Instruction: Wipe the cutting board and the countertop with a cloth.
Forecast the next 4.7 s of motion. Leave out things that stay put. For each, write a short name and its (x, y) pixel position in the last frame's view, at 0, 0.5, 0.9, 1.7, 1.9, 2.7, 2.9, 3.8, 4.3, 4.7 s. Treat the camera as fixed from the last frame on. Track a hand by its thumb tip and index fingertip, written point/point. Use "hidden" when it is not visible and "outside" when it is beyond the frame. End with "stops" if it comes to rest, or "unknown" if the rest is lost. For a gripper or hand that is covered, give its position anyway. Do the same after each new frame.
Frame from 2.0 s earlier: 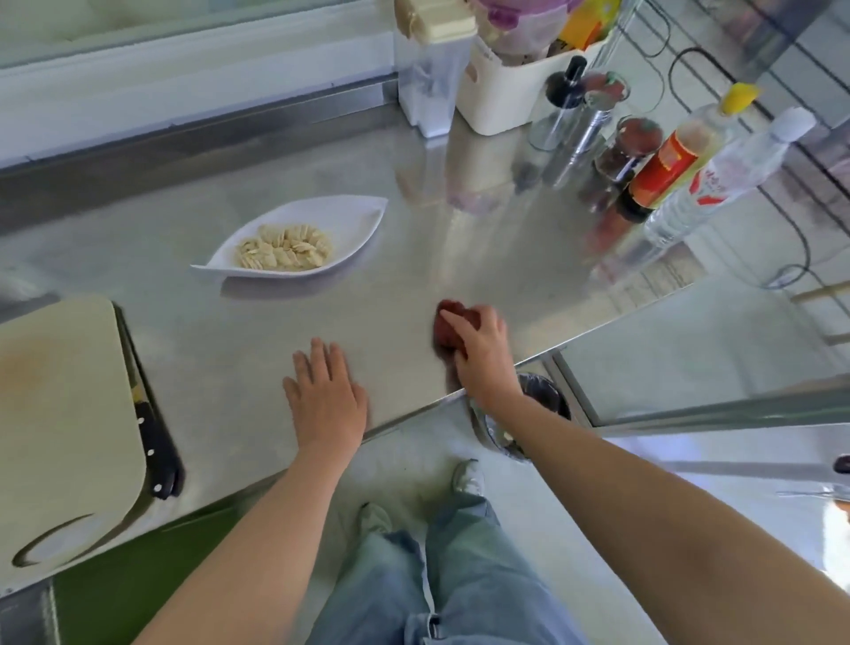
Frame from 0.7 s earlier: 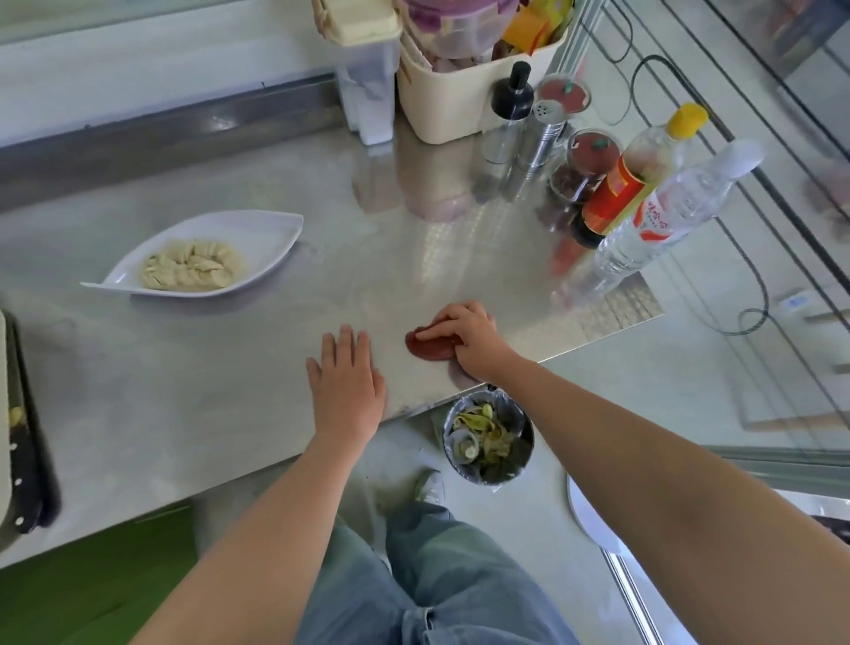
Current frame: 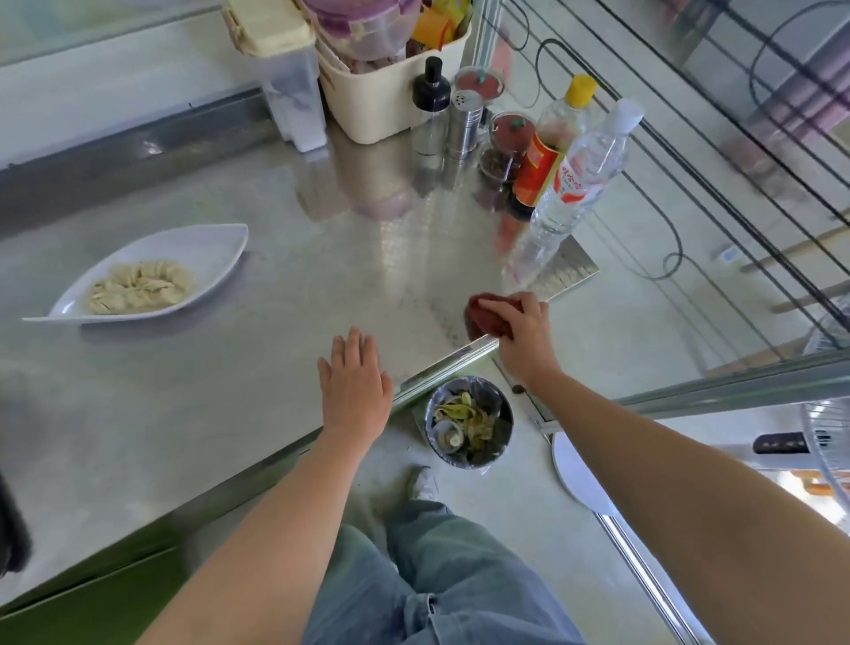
grey and reddish-brown cloth: (489, 315) (513, 392) (500, 372) (514, 384) (495, 390) (151, 449) outside outside hidden hidden
left hand: (381, 370)/(365, 338) (394, 370)/(384, 341) (406, 366)/(402, 351) (480, 394)/(480, 333) (469, 342)/(465, 342) (89, 379)/(132, 394) outside unknown
right hand: (509, 338)/(483, 313) (497, 365)/(529, 348) (532, 356)/(521, 349) (502, 316)/(499, 340) (480, 344)/(475, 357) (126, 358)/(124, 364) outside unknown

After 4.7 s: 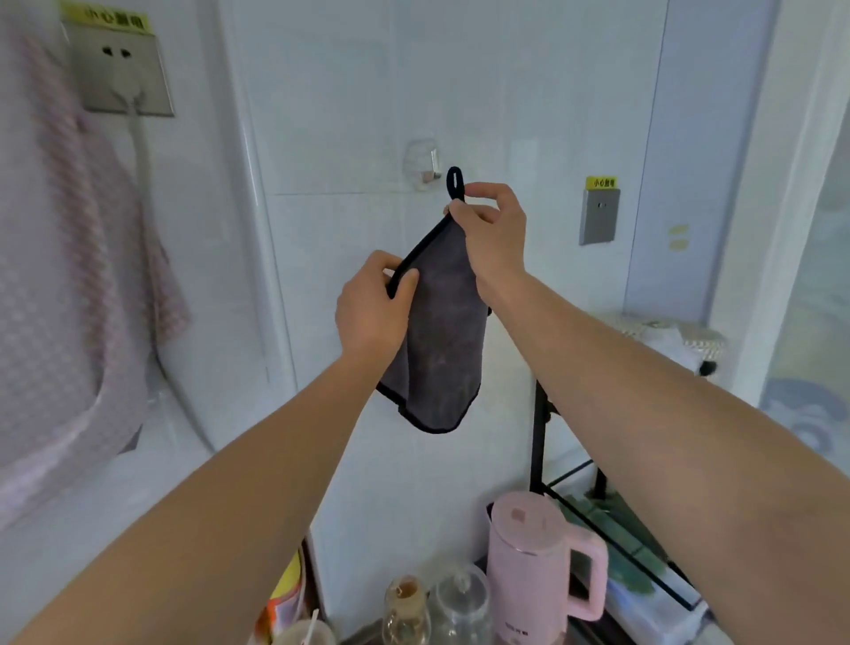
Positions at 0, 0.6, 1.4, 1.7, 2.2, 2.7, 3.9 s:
grey and reddish-brown cloth: (440, 326) (433, 298) (444, 322) (453, 340) hidden hidden hidden
left hand: (410, 266)/(405, 269) (395, 220)/(390, 223) (432, 361)/(396, 352) (491, 546)/(499, 556) outside outside outside
right hand: (453, 205)/(463, 194) (440, 157)/(430, 141) (460, 317)/(469, 301) (540, 483)/(531, 485) outside outside unknown

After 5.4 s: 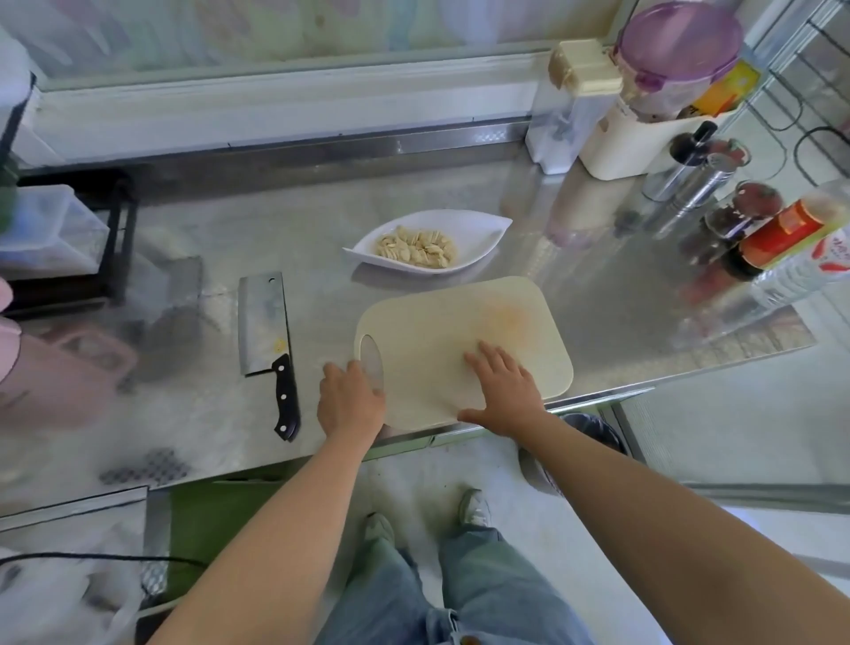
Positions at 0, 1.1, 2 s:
cream plastic cutting board: (460, 348) (481, 343) (481, 343)
cleaver with black handle: (270, 346) (424, 266) (751, 261)
left hand: (371, 385)/(357, 374) (412, 356)/(396, 336) (603, 333)/(579, 312)
right hand: (458, 408)/(470, 348) (401, 322)/(404, 317) (717, 284)/(721, 288)

